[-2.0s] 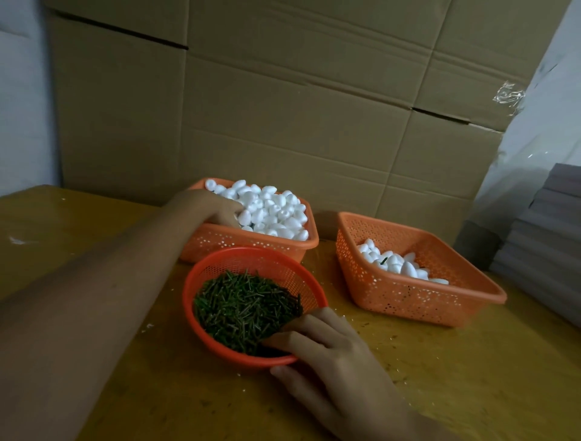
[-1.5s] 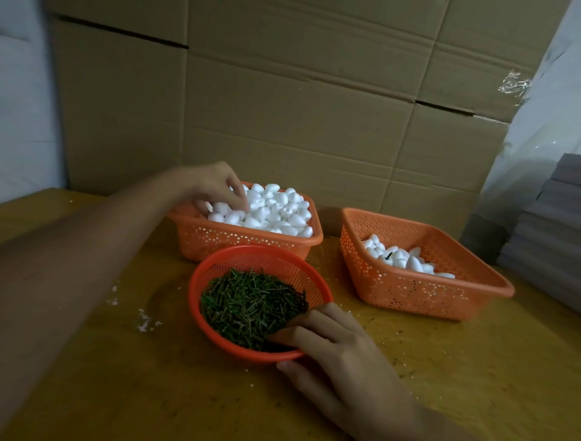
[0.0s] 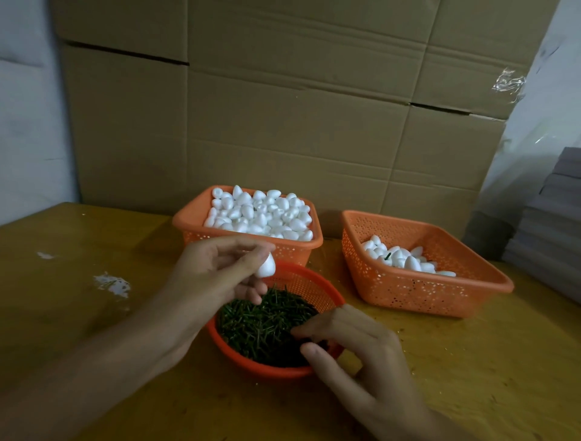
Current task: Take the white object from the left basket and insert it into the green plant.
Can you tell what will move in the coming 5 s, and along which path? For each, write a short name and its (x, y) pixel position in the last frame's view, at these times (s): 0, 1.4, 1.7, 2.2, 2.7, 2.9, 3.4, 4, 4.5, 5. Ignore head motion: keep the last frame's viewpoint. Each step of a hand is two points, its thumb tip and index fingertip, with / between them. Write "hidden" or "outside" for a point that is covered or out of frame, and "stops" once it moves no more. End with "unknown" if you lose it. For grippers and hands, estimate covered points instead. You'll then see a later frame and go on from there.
white foam egg: (265, 266) (285, 296) (284, 299) (284, 305) (285, 309) (285, 303) (283, 295) (285, 295) (297, 313) (301, 322)
short green stem: hidden (309, 312) (310, 311) (311, 312) (314, 313) (318, 310) (309, 311) (306, 309) (310, 324) hidden
left hand: (265, 254)/(277, 250) (289, 315)/(286, 280) (285, 318)/(285, 286) (295, 327)/(295, 294) (291, 329)/(299, 299) (293, 317)/(296, 289) (296, 305)/(292, 280) (289, 305)/(285, 284) (300, 325)/(301, 297) (305, 335)/(300, 307)
right hand: (308, 336)/(297, 329) (321, 315)/(318, 311) (321, 316)/(319, 310) (322, 317)/(318, 311) (319, 317)/(318, 316) (325, 315)/(325, 314) (321, 317)/(321, 313) (316, 322)/(323, 320) (308, 327)/(334, 322) (308, 331)/(333, 323)

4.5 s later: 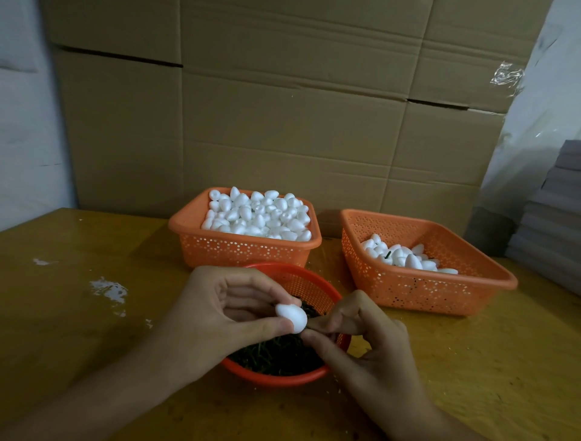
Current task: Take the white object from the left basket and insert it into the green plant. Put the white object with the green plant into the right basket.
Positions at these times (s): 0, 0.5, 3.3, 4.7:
left hand: (296, 329)/(297, 301) (302, 340)/(295, 310) (277, 334)/(301, 341) (234, 239)/(232, 244)
right hand: (305, 331)/(332, 325) (306, 335)/(331, 326) (302, 347)/(295, 359) (304, 347)/(292, 358)

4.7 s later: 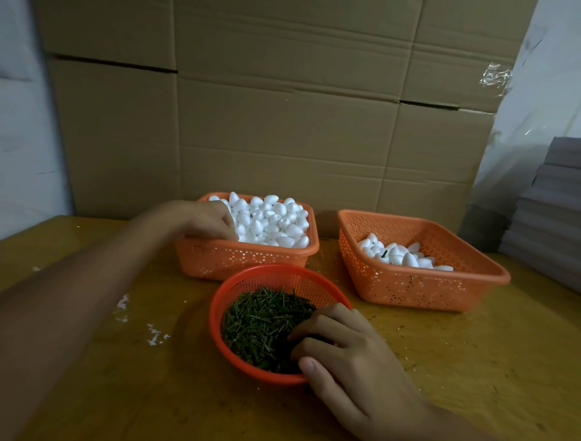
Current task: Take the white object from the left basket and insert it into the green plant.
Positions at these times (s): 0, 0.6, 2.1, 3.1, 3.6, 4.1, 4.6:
white foam egg: hidden hidden (276, 267) (267, 293) (266, 290) (267, 299) (269, 310)
left hand: (233, 242)/(231, 247) (230, 248)/(238, 237) (281, 269)/(275, 244) (266, 303)/(270, 285) (265, 305)/(265, 286) (275, 322)/(267, 297) (268, 334)/(274, 308)
right hand: (306, 345)/(294, 356) (306, 345)/(297, 356) (293, 361)/(293, 359) (284, 377)/(294, 364) stops

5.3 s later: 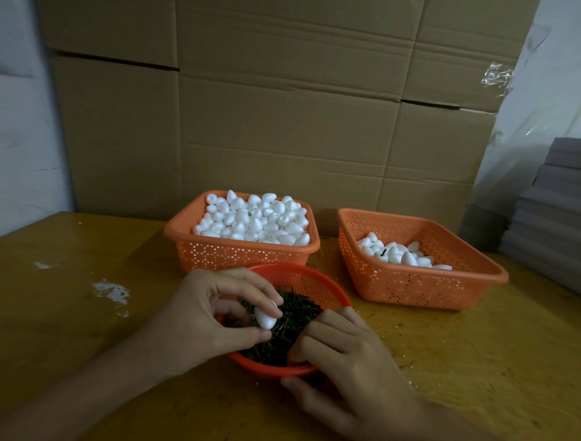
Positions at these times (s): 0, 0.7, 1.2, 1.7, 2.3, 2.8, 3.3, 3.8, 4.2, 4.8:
white foam egg: (265, 316) (264, 318) (263, 315) (264, 314) (264, 313) (264, 305) (263, 300) (263, 302) (265, 303) (269, 301)
left hand: (272, 334)/(280, 316) (277, 340)/(283, 315) (279, 332)/(282, 308) (280, 335)/(283, 310) (285, 333)/(285, 307) (277, 321)/(284, 292) (275, 308)/(282, 290) (273, 311)/(281, 291) (277, 313)/(283, 293) (278, 306)/(283, 291)
right hand: (283, 373)/(292, 362) (284, 372)/(293, 362) (284, 371)/(297, 362) (284, 370)/(296, 362) (283, 370)/(298, 366) (278, 375)/(290, 361) (273, 380)/(288, 367) (274, 380)/(283, 368) (270, 389)/(272, 355) (309, 327)/(306, 299)

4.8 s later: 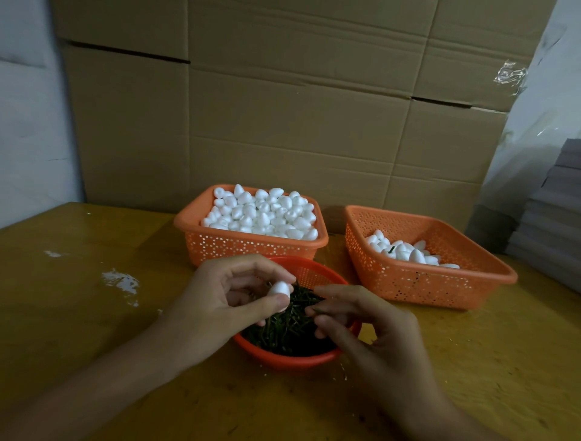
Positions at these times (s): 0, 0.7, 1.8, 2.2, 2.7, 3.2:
white foam egg: (280, 294) (281, 292) (288, 297) (288, 297) (293, 312) (293, 314)
short green stem: hidden hidden (317, 306) (312, 304) (309, 321) (309, 322)
left hand: (288, 298)/(294, 283) (281, 299)/(286, 273) (286, 304)/(293, 281) (284, 304)/(291, 283) (292, 322)/(296, 291) (291, 324)/(293, 296)
right hand: (318, 320)/(316, 292) (316, 320)/(327, 303) (327, 310)/(331, 308) (328, 314)/(325, 306) (315, 325)/(336, 322) (309, 328)/(334, 322)

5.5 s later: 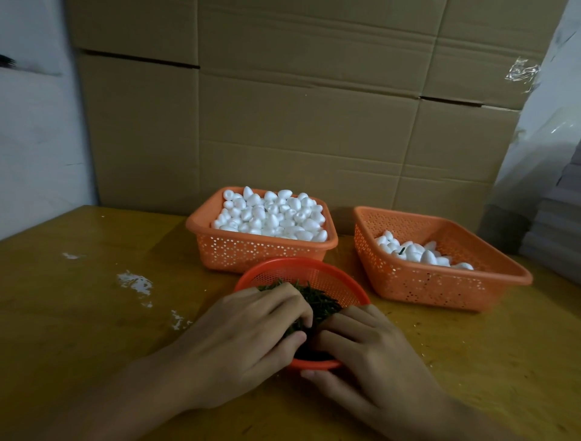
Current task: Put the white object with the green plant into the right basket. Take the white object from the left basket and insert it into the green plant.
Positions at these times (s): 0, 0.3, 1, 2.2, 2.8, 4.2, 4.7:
white foam egg: hidden hidden hidden (287, 263) (298, 291) (301, 289) (305, 293)
short green stem: hidden hidden hidden (330, 327) (330, 317) (334, 311) (334, 312)
left hand: (307, 331)/(310, 332) (312, 330)/(316, 307) (240, 235)/(245, 219) (289, 255)/(303, 244) (301, 293)/(293, 264) (307, 304)/(307, 274) (307, 310)/(311, 282)
right hand: (301, 363)/(310, 358) (299, 368)/(313, 361) (298, 373)/(319, 357) (335, 333)/(351, 334) (341, 320)/(338, 316) (343, 317)/(345, 316) (343, 319)/(344, 317)

